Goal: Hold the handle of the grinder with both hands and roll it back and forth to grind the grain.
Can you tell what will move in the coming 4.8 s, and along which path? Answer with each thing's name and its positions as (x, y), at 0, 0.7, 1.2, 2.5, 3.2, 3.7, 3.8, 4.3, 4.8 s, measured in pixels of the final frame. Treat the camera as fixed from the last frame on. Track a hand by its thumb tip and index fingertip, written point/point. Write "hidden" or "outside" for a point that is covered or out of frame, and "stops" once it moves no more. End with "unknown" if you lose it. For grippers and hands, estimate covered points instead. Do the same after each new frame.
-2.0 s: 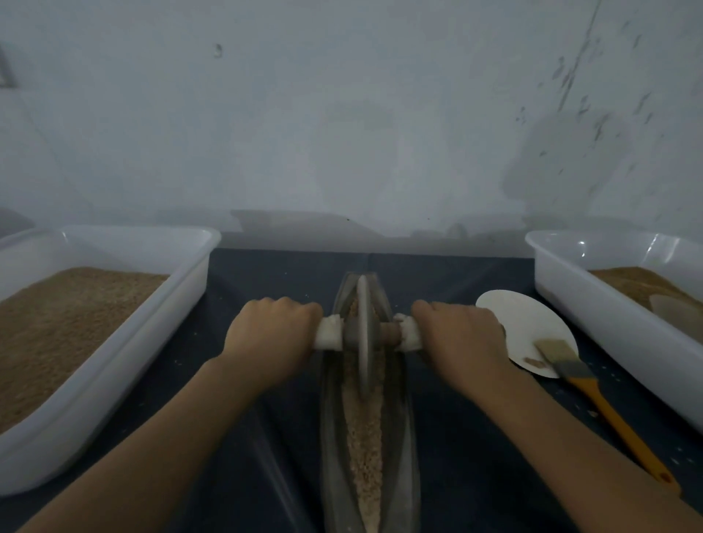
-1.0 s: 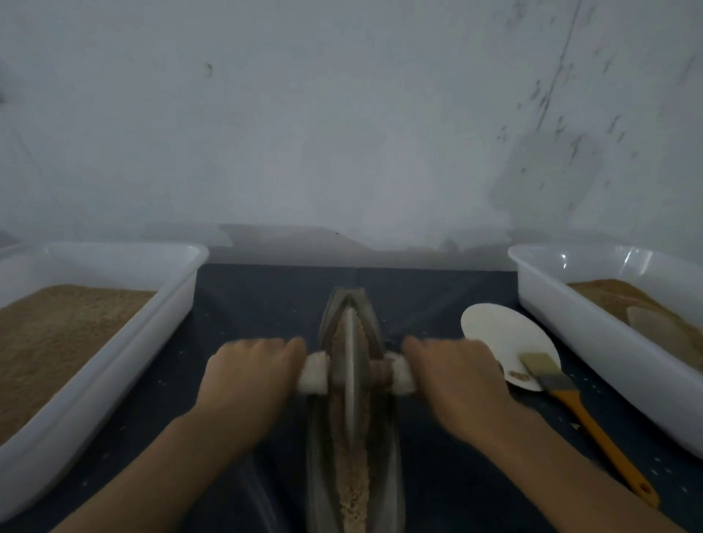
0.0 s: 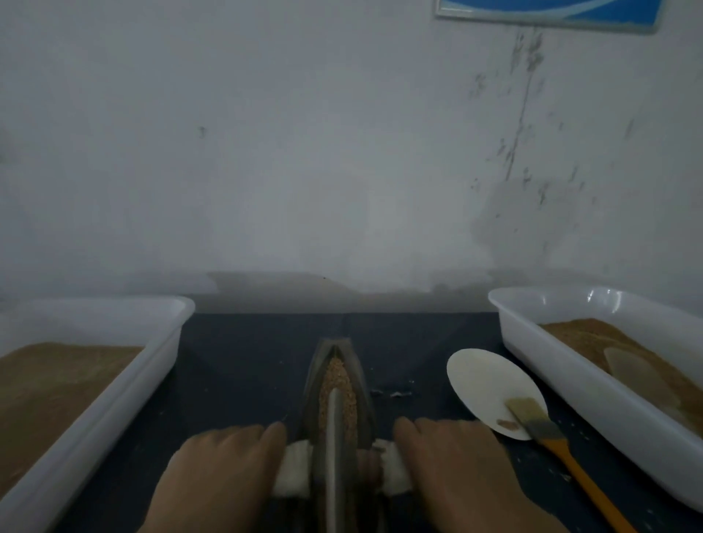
metal grinding wheel with wooden handle: (336, 467) (344, 476) (341, 392) (340, 468) (332, 472) (338, 405) (334, 434) (338, 397) (330, 461)
left hand: (283, 495)/(278, 456) (275, 498)/(274, 469) (279, 397)/(277, 391) (249, 509)/(259, 478) (254, 497)/(255, 479) (284, 408)/(280, 403) (280, 442)/(277, 428) (288, 408)/(283, 402) (281, 478)/(274, 457)
right hand: (403, 449)/(396, 432) (432, 517)/(419, 467) (416, 417)/(406, 394) (446, 492)/(433, 469) (439, 488)/(431, 463) (395, 403)/(395, 390) (407, 442)/(404, 423) (389, 399)/(388, 385) (404, 469)/(398, 442)

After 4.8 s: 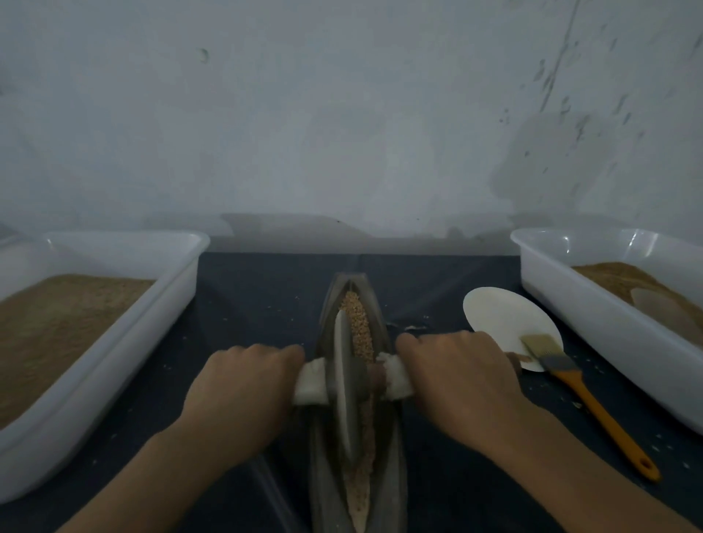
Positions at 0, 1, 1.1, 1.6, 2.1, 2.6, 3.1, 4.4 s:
metal grinding wheel with wooden handle: (346, 380) (360, 347) (357, 332) (354, 366) (354, 368) (356, 323) (354, 359) (357, 380)
left hand: (299, 393)/(292, 374) (296, 345)/(297, 340) (297, 333)/(297, 333) (299, 371)/(291, 365) (303, 382)/(302, 368) (303, 332)/(301, 324) (301, 369)/(299, 359) (304, 376)/(304, 359)
right hand: (417, 390)/(412, 365) (404, 349)/(413, 343) (403, 338)/(409, 327) (412, 365)/(410, 353) (405, 372)/(407, 363) (414, 348)/(406, 329) (405, 365)/(405, 356) (415, 371)/(409, 355)

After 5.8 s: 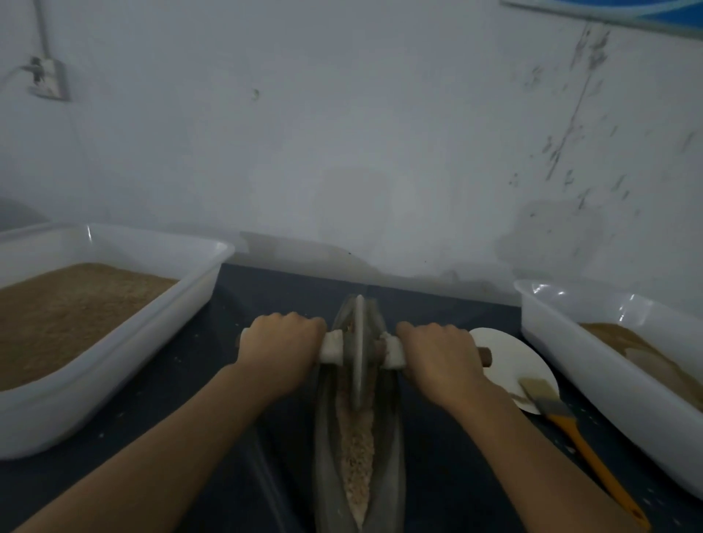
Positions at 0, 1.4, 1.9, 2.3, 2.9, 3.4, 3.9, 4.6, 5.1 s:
metal grinding wheel with wooden handle: (360, 349) (362, 361) (358, 401) (360, 353) (359, 365) (364, 408) (356, 363) (357, 356) (354, 384)
left hand: (310, 345)/(311, 339) (308, 356)/(308, 346) (300, 401)/(298, 385) (311, 351)/(309, 343) (306, 363)/(306, 352) (302, 402)/(303, 382) (305, 362)/(304, 353) (311, 355)/(308, 348) (302, 384)/(301, 372)
right hand: (404, 354)/(404, 341) (405, 368)/(413, 358) (424, 440)/(428, 410) (406, 360)/(408, 349) (400, 373)/(406, 362) (418, 428)/(423, 410) (404, 365)/(404, 350) (404, 356)/(405, 345) (409, 393)/(409, 374)

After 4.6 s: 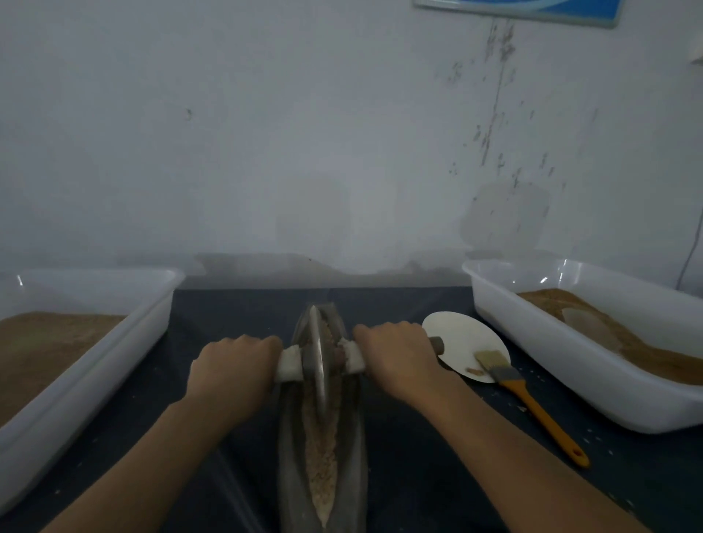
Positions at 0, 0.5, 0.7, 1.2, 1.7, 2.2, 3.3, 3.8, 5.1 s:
metal grinding wheel with wooden handle: (319, 360) (317, 388) (320, 362) (325, 403) (322, 387) (316, 363) (325, 400) (319, 352) (325, 381)
left hand: (273, 368)/(268, 362) (266, 398)/(262, 387) (274, 373)/(268, 363) (269, 408)/(264, 394) (265, 395)/(265, 383) (266, 376)/(261, 369) (265, 412)/(260, 395) (271, 362)/(266, 359) (268, 387)/(264, 378)
right hand: (364, 352)/(363, 342) (370, 386)/(368, 369) (363, 360)/(362, 346) (375, 405)/(378, 390) (366, 395)/(369, 373) (367, 355)/(362, 343) (385, 410)/(385, 393) (368, 343)/(365, 336) (372, 381)/(378, 369)

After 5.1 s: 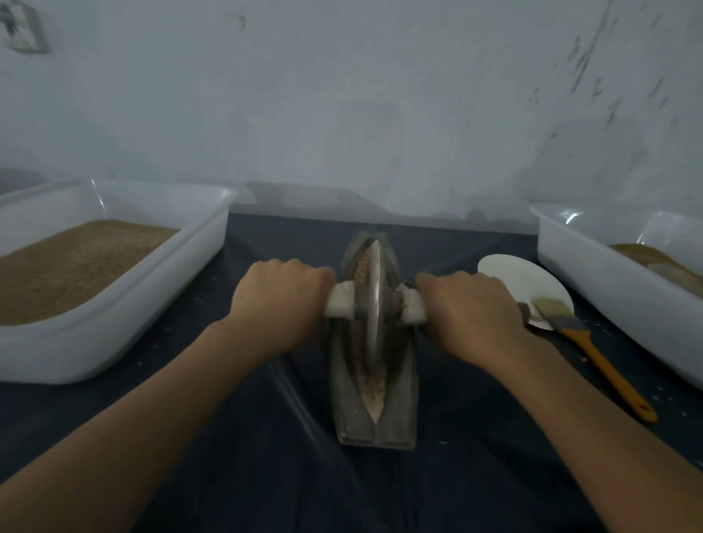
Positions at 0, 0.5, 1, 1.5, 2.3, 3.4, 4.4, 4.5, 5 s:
metal grinding wheel with wooden handle: (375, 303) (368, 319) (372, 278) (367, 303) (371, 294) (370, 295) (376, 322) (373, 303) (374, 322)
left hand: (319, 303)/(316, 293) (317, 324)/(314, 311) (324, 275)/(322, 273) (316, 307)/(310, 297) (317, 297)/(313, 290) (317, 299)/(316, 290) (305, 323)/(302, 311) (313, 307)/(309, 297) (307, 327)/(300, 311)
right hand: (422, 310)/(431, 297) (432, 327)/(438, 317) (413, 284)/(421, 275) (421, 309)/(428, 298) (416, 301)/(424, 293) (414, 301)/(426, 287) (442, 343)/(451, 317) (419, 310)/(432, 295) (436, 341)/(443, 318)

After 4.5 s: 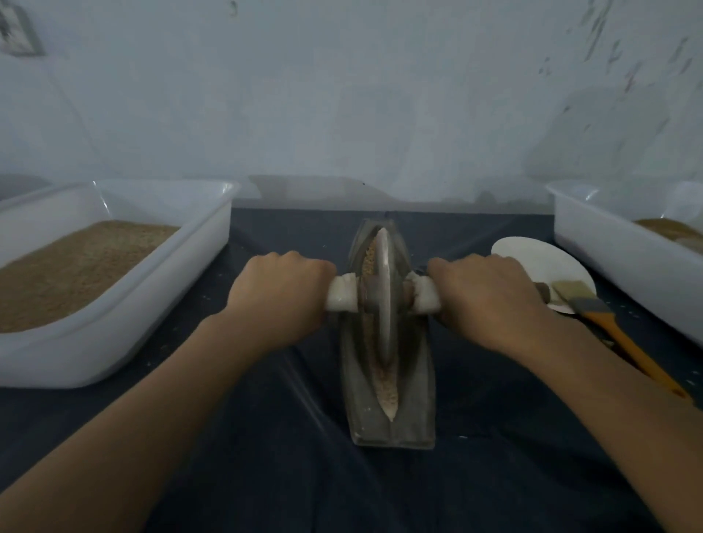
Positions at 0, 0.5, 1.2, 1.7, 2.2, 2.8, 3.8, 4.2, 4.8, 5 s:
metal grinding wheel with wooden handle: (383, 293) (386, 313) (383, 305) (384, 268) (391, 298) (396, 314) (385, 283) (385, 308) (382, 282) (382, 315)
left hand: (321, 300)/(317, 290) (316, 320)/(308, 305) (316, 314)/(314, 299) (325, 273)/(324, 266) (322, 297)/(319, 285) (314, 316)/(315, 300) (324, 288)/(320, 278) (318, 312)/(314, 299) (327, 288)/(323, 279) (315, 324)/(310, 308)
right hand: (432, 299)/(445, 283) (452, 330)/(458, 306) (441, 321)/(449, 298) (423, 275)/(435, 258) (448, 317)/(455, 295) (477, 341)/(483, 318) (449, 290)/(457, 276) (479, 332)/(485, 309) (449, 288)/(457, 275) (496, 342)/(492, 316)

